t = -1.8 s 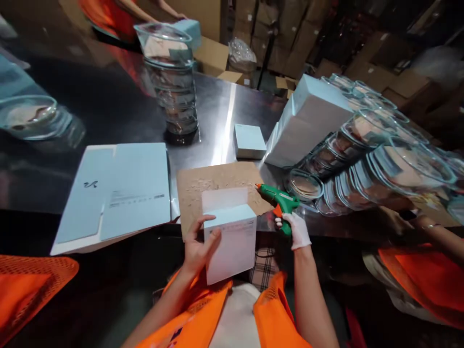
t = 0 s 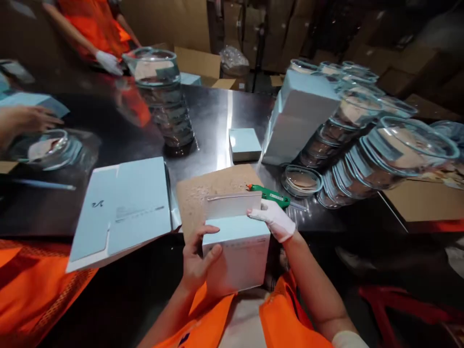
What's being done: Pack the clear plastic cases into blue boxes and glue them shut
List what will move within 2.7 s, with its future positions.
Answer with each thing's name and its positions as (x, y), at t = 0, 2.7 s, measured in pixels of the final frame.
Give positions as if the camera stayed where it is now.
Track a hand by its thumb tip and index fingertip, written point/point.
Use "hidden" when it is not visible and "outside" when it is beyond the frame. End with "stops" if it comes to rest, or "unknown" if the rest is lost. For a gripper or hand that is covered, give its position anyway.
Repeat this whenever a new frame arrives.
light blue cardboard box: (236, 246) (233, 132)
light blue cardboard box: (123, 209) (133, 201)
left hand: (218, 242)/(211, 235) (112, 179)/(95, 190)
right hand: (242, 213)/(240, 206) (279, 215)/(276, 210)

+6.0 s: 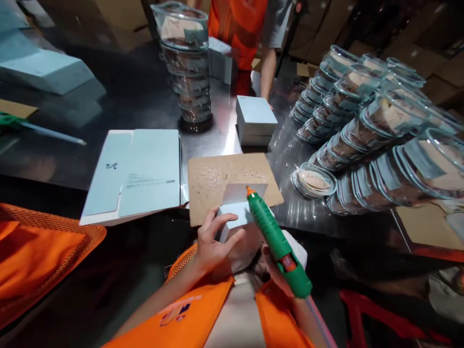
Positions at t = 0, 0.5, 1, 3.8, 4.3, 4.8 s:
green hot glue gun: (276, 242) (276, 228) (282, 196) hidden (283, 194) (283, 194)
light blue cardboard box: (240, 227) (240, 231) (235, 235) (235, 240) (241, 238) (248, 235)
clear plastic case: (314, 180) (314, 180) (314, 180) (288, 205) hidden hidden
left hand: (238, 229)/(235, 221) (235, 232)/(230, 223) (225, 226)/(219, 217) (224, 267)/(221, 220) unknown
right hand: (257, 252)/(262, 248) (267, 239)/(271, 241) (292, 194)/(286, 209) (316, 209)/(305, 198) unknown

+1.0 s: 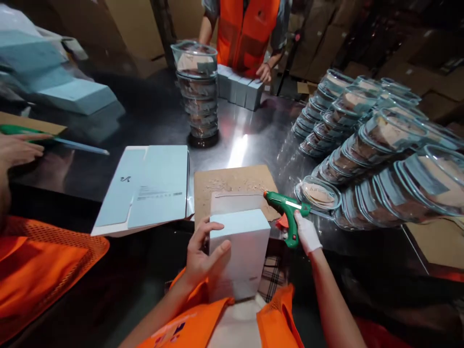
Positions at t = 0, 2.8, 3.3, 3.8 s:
light blue cardboard box: (238, 247) (237, 253) (243, 251) (250, 248)
clear plastic case: (319, 194) (291, 218) hidden hidden
left hand: (227, 238)/(222, 229) (225, 282)/(223, 232) unknown
right hand: (295, 207)/(289, 221) (318, 223)/(308, 211) unknown

